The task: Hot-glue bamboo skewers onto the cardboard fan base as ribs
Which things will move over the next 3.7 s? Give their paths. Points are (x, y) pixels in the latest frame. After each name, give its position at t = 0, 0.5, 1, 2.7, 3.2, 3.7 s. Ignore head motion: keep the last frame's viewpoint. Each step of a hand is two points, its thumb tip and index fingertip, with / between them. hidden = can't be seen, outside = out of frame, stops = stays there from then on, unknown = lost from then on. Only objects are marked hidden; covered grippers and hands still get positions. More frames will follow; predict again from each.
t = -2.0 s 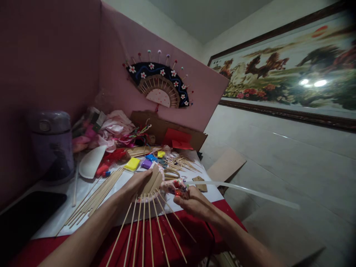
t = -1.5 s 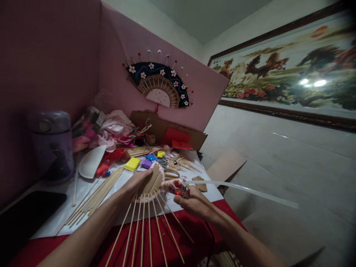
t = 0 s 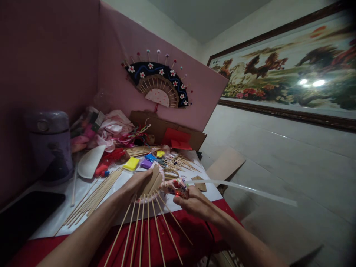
right hand: (171, 198)/(185, 201) (173, 194)/(184, 197) (175, 193)/(183, 197) (173, 200)/(174, 200) (173, 200)/(172, 198) (174, 197)/(173, 195)

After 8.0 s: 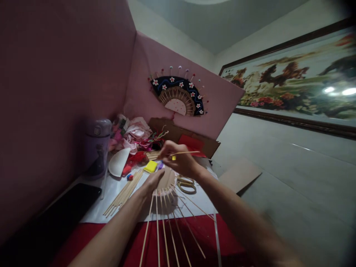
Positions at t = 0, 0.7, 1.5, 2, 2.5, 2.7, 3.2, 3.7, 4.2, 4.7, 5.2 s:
single bamboo skewer: (183, 153) (196, 182) (201, 183) (200, 191) (201, 192) (201, 191) (200, 192) (200, 193) (199, 194) (200, 193) (200, 196)
left hand: (166, 168)/(171, 171) (167, 167)/(172, 168) (166, 167)/(172, 169) (169, 168)/(174, 171) (169, 168)/(174, 173) (169, 168)/(175, 172) (171, 169)/(174, 174) (176, 180)/(174, 175) stops
right hand: (162, 158)/(161, 159) (200, 184)/(201, 186) (192, 178)/(193, 181) (193, 183)/(195, 186) (191, 185)/(191, 188) (191, 184)/(191, 187) (190, 185)/(190, 187) (190, 185)/(191, 188) (190, 186)/(189, 190) (187, 188)/(189, 187) (187, 189)/(189, 188)

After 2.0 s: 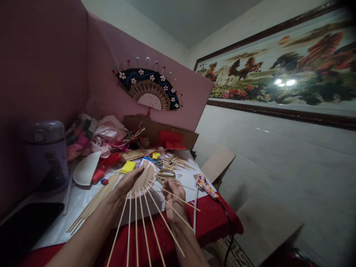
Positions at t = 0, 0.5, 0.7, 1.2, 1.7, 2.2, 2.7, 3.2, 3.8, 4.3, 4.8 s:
cardboard fan base with bamboo ribs: (143, 180) (143, 180) (143, 181) (143, 181) (143, 182) (141, 183) (140, 182) (141, 181) (138, 177) (136, 172) (134, 172)
single bamboo skewer: (177, 184) (177, 185) (177, 184) (176, 185) (176, 186) (176, 187) (176, 186) (176, 189) (173, 178) (169, 176) (162, 164)
left hand: (145, 167)/(152, 170) (145, 167)/(152, 171) (145, 167)/(152, 170) (148, 168)/(151, 172) (152, 178)/(151, 174) (151, 180)/(149, 173) (150, 179)/(149, 171) (150, 179)/(148, 171) (147, 174)/(145, 168) (143, 169)/(140, 162) (141, 168)/(139, 161)
right hand: (170, 178)/(172, 180) (167, 180)/(168, 183) (167, 179)/(168, 182) (167, 180)/(167, 182) (166, 181)/(168, 183) (166, 182)/(167, 185) (163, 184)/(165, 182) (163, 185)/(164, 184) (163, 185)/(162, 184) (160, 186)/(159, 186) (161, 186)/(162, 186)

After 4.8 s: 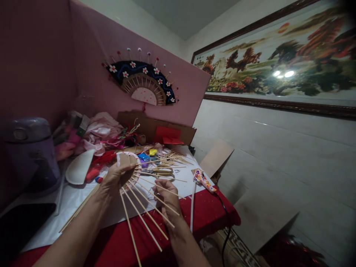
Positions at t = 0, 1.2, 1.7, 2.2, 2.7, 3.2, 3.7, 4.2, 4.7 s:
cardboard fan base with bamboo ribs: (128, 169) (141, 179) (141, 179) (141, 181) (140, 180) (141, 180) (140, 181) (134, 175) (135, 173)
single bamboo skewer: (157, 160) hidden hidden (175, 180) (174, 180) (175, 180) (175, 181) (169, 173) (170, 174)
left hand: (135, 165)/(133, 158) (145, 168)/(147, 170) (148, 171)/(148, 170) (147, 176)/(147, 172) (148, 176)/(147, 171) (148, 177)/(147, 171) (149, 178)/(148, 170) (143, 172)/(141, 166) (142, 173)/(140, 166)

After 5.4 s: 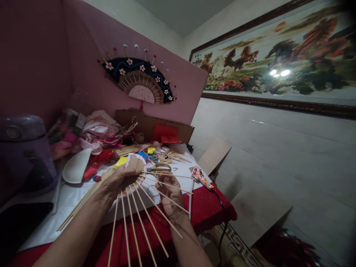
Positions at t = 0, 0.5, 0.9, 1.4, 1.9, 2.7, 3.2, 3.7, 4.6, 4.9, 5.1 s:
cardboard fan base with bamboo ribs: (133, 174) (133, 174) (139, 180) stops
single bamboo skewer: (169, 175) (169, 180) (178, 192) (175, 194) (172, 192) stops
left hand: (142, 172)/(140, 165) (142, 173)/(141, 166) (147, 179)/(147, 170) (148, 178)/(147, 170) (148, 176)/(147, 171) (148, 175)/(147, 170) (147, 175)/(147, 170) stops
right hand: (163, 178)/(165, 174) (161, 171)/(158, 175) (161, 175)/(160, 185) (154, 187)/(160, 192) (154, 186)/(159, 190) (156, 184)/(159, 188) stops

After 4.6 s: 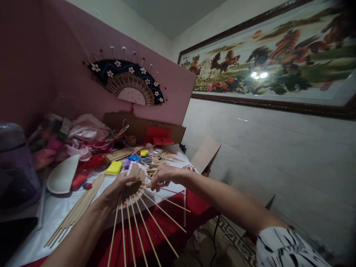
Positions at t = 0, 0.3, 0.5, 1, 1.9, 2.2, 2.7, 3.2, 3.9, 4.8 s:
single bamboo skewer: (168, 191) (168, 190) (168, 190) (169, 190) (169, 190) (168, 189) (167, 187) (166, 183) stops
left hand: (140, 178)/(140, 176) (141, 178)/(140, 176) (141, 177)/(140, 176) (140, 177)/(141, 176) (141, 175)/(144, 178) (142, 173)/(146, 178) (140, 172)/(143, 177) (137, 171)/(140, 174) stops
right hand: (148, 187)/(153, 189) (150, 187)/(153, 189) (150, 187)/(153, 189) (149, 187)/(155, 189) (147, 187)/(153, 189) (147, 187)/(153, 189) (157, 168)/(158, 174) (165, 169)/(162, 160) (172, 164)/(166, 158) (169, 166)/(170, 160)

